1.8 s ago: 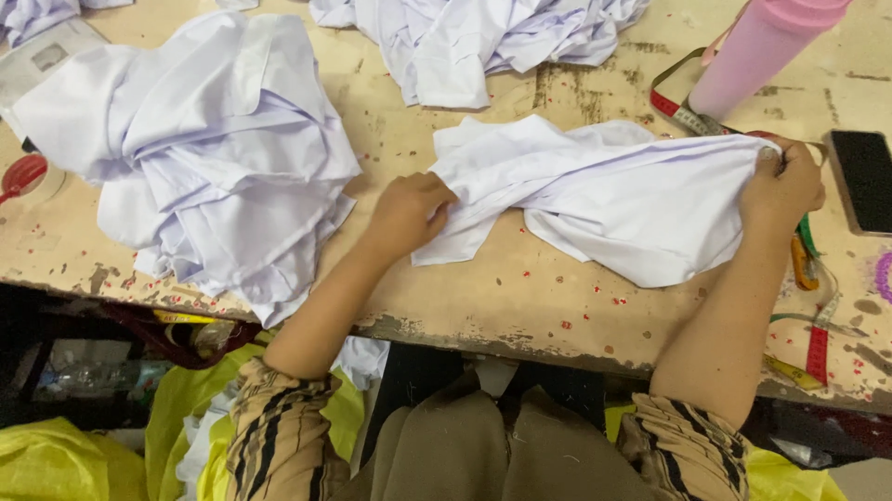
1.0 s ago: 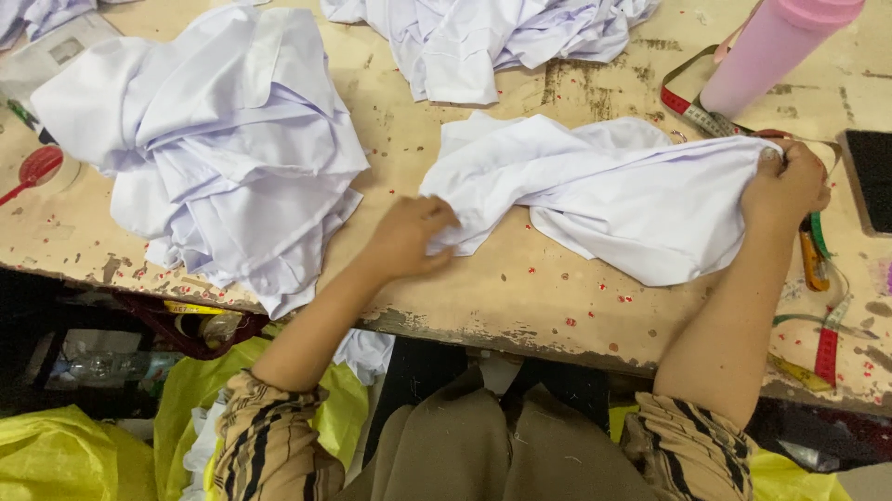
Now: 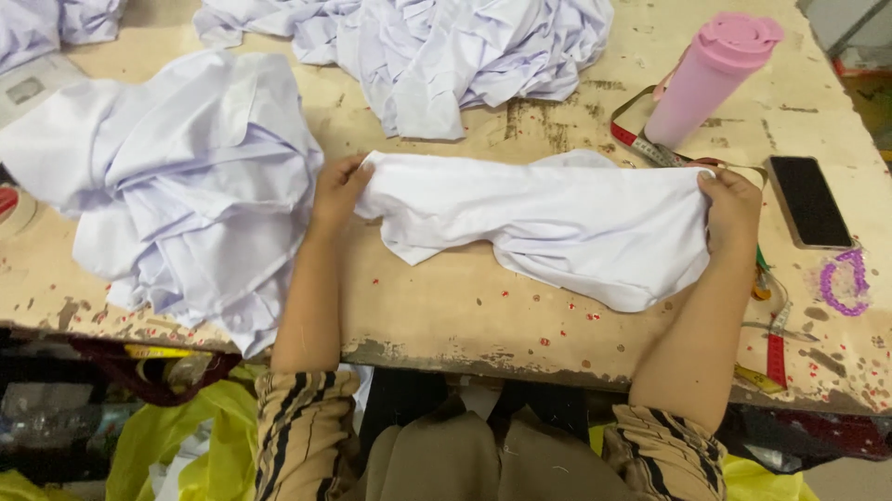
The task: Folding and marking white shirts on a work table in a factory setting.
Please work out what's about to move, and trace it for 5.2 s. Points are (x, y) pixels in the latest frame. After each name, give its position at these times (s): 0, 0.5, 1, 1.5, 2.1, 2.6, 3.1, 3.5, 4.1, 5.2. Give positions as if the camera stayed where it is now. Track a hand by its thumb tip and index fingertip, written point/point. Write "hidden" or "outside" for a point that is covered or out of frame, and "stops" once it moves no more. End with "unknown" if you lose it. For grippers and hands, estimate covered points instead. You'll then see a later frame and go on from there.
white shirt: (546, 220) (549, 224) (550, 209) (544, 229) (571, 197) (580, 190) (521, 225) (539, 232) (545, 245) (522, 227)
left hand: (373, 166)/(377, 167) (367, 175)/(367, 170) (364, 180)/(367, 178) (449, 211)/(453, 185) (508, 208)/(502, 163) (396, 173)/(396, 161) (372, 226)/(381, 208) (473, 292)/(464, 203) (416, 212)/(415, 204) (385, 180)/(382, 140)
right hand: (700, 178)/(693, 169) (705, 197)/(696, 168) (733, 189)/(721, 179) (530, 179)/(524, 162) (618, 108)/(626, 62) (716, 97)/(732, 91) (579, 240)/(551, 220) (631, 278)/(629, 238) (605, 181)/(598, 167) (659, 184)/(662, 164)

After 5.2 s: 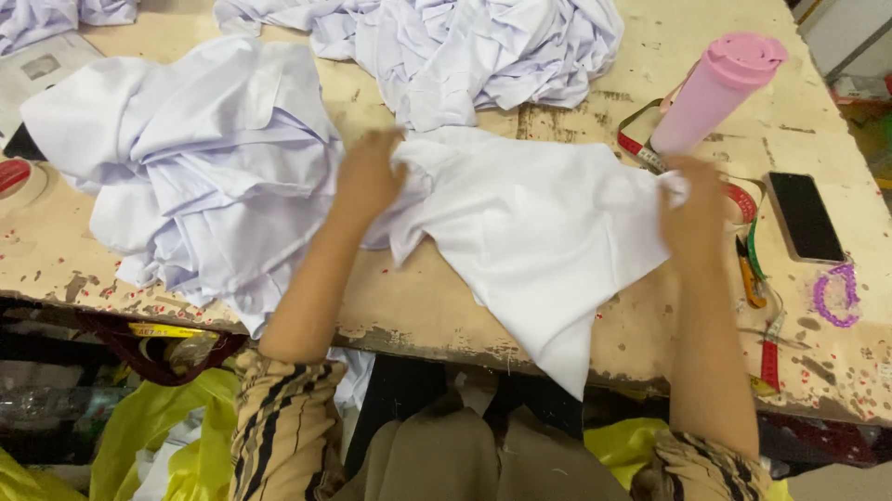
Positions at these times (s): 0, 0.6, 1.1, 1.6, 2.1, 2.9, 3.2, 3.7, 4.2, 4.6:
white shirt: (530, 223) (522, 210) (554, 220) (541, 212) (542, 225) stops
left hand: (400, 170)/(399, 132) (378, 179)/(365, 160) (428, 161)/(417, 160) (435, 177)/(424, 174) (440, 219)/(435, 204) (465, 214)/(469, 188) (469, 214)/(472, 189) (484, 228)/(485, 219) (466, 187)/(484, 206) (464, 196)/(464, 189)
right hand: (663, 187)/(667, 169) (523, 248)/(519, 216) (652, 201)/(667, 164) (652, 200)/(646, 192) (597, 238)/(602, 223) (565, 223)/(561, 202) (575, 222)/(566, 207) (556, 248)/(551, 203) (490, 273)/(486, 263) (493, 270)/(489, 268)

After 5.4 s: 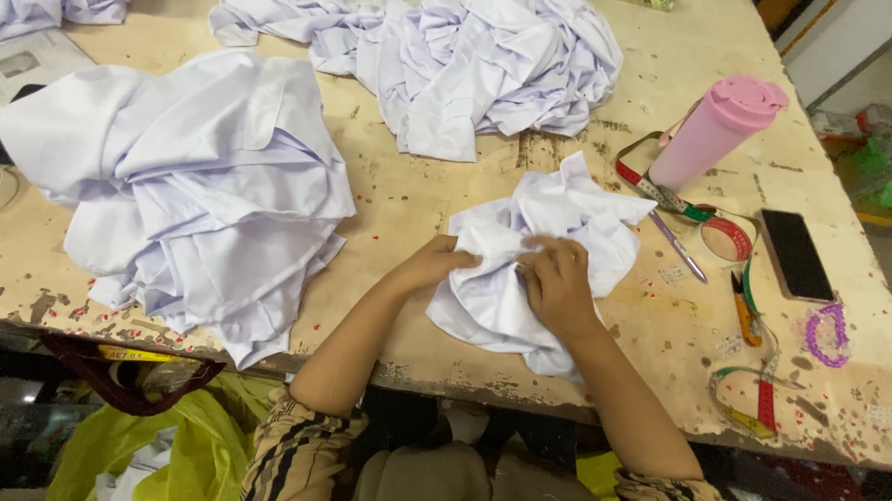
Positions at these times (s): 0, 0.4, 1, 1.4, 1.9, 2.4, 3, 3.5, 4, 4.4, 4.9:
white shirt: (532, 257) (527, 263) (523, 262) (531, 259) (523, 266) (528, 275) (525, 276) (526, 267) (525, 270) (531, 277) (518, 271)
left hand: (477, 256)/(484, 255) (486, 262)/(507, 239) (491, 252)/(489, 245) (509, 275)/(502, 257) (470, 252)/(473, 242) (469, 258)/(469, 248) (448, 234)/(451, 233) (455, 245)/(459, 242) (440, 241)/(441, 239) (435, 240)/(433, 237) (453, 245)/(448, 231)
right hand: (522, 263)/(522, 261) (545, 260)/(544, 260) (525, 265)/(526, 264) (516, 267)/(520, 258) (527, 265)/(532, 262) (520, 216)/(532, 180) (587, 266)/(585, 224) (544, 311)/(557, 285) (580, 270)/(576, 233) (592, 267)/(605, 253) (490, 272)/(499, 254)

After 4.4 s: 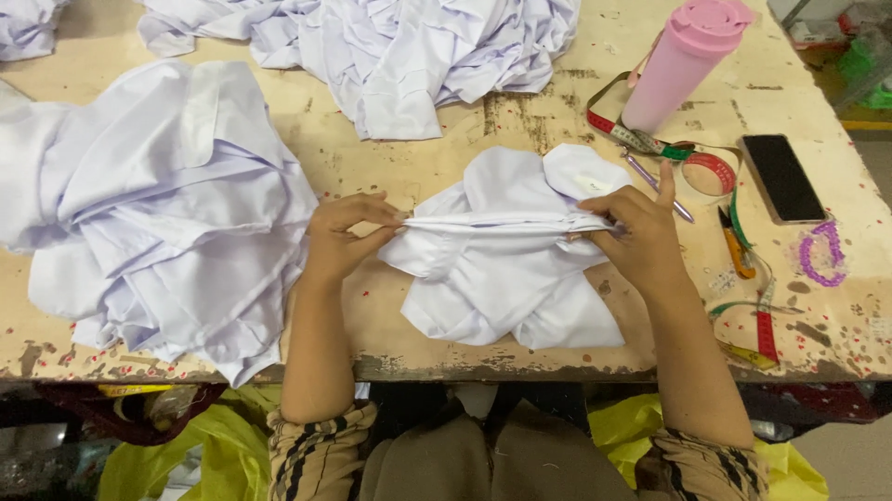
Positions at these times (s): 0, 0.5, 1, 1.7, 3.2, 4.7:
left hand: (404, 226)/(400, 223) (424, 228)/(415, 215) (430, 232)/(423, 217) (409, 220)/(407, 220) (432, 227)/(434, 220) (420, 226)/(422, 223)
right hand: (572, 227)/(583, 210) (465, 249)/(472, 229) (440, 228)/(446, 223) (488, 209)/(485, 200) (552, 214)/(544, 199) (529, 217)/(521, 217)

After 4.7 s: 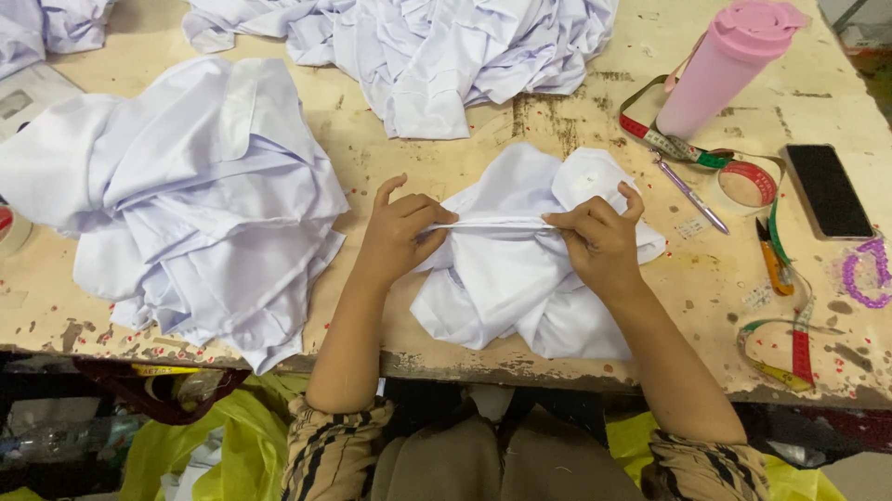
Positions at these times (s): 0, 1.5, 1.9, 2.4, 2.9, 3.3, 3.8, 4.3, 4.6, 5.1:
white shirt: (519, 253) (464, 264) (470, 257) (479, 257) (479, 250) (480, 251) (484, 256) stops
left hand: (446, 224)/(448, 222) (433, 219)/(438, 205) (423, 215)/(429, 201) (417, 203)/(422, 186) (423, 189)/(429, 176) (418, 211)/(423, 197) stops
right hand: (557, 220)/(549, 219) (576, 198)/(579, 200) (614, 195)/(617, 190) (572, 193)/(589, 177) (584, 210)/(582, 215) (568, 224)/(570, 220) (569, 222)/(579, 210) (560, 185)/(564, 184) (550, 202)/(550, 201) (550, 204)/(551, 202)

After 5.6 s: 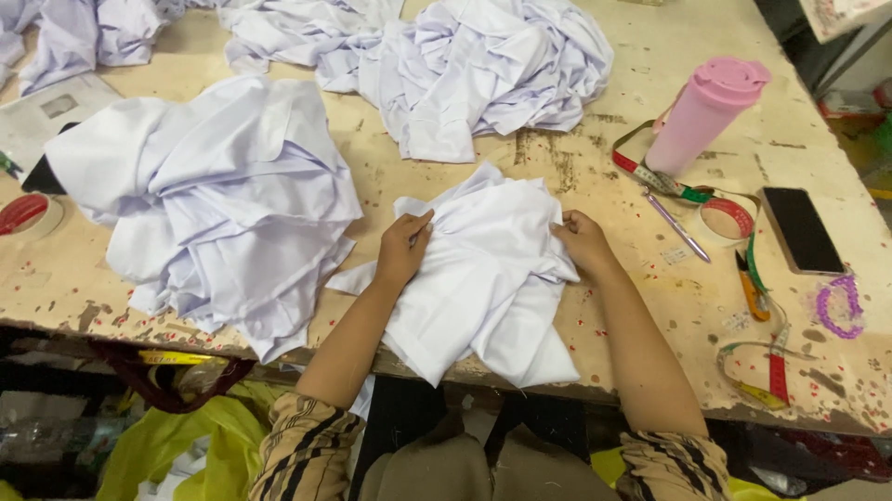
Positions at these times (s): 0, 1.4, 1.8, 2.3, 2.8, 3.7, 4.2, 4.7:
white shirt: (481, 271) (479, 273) (483, 273) (479, 270) (475, 267) (466, 258) (447, 272) (453, 270)
left hand: (428, 228)/(433, 211) (419, 229)/(424, 216) (419, 228)/(424, 216) (415, 226)/(420, 213) (415, 219)/(418, 207) (396, 202)/(398, 185) (380, 223)/(383, 202) (395, 236)/(402, 215)
right hand: (550, 226)/(551, 222) (534, 216)/(542, 187) (534, 178)/(540, 183) (523, 194)/(536, 198) (518, 222)/(526, 212) (513, 165)/(521, 150) (535, 188)/(533, 174) (538, 223)/(538, 215)

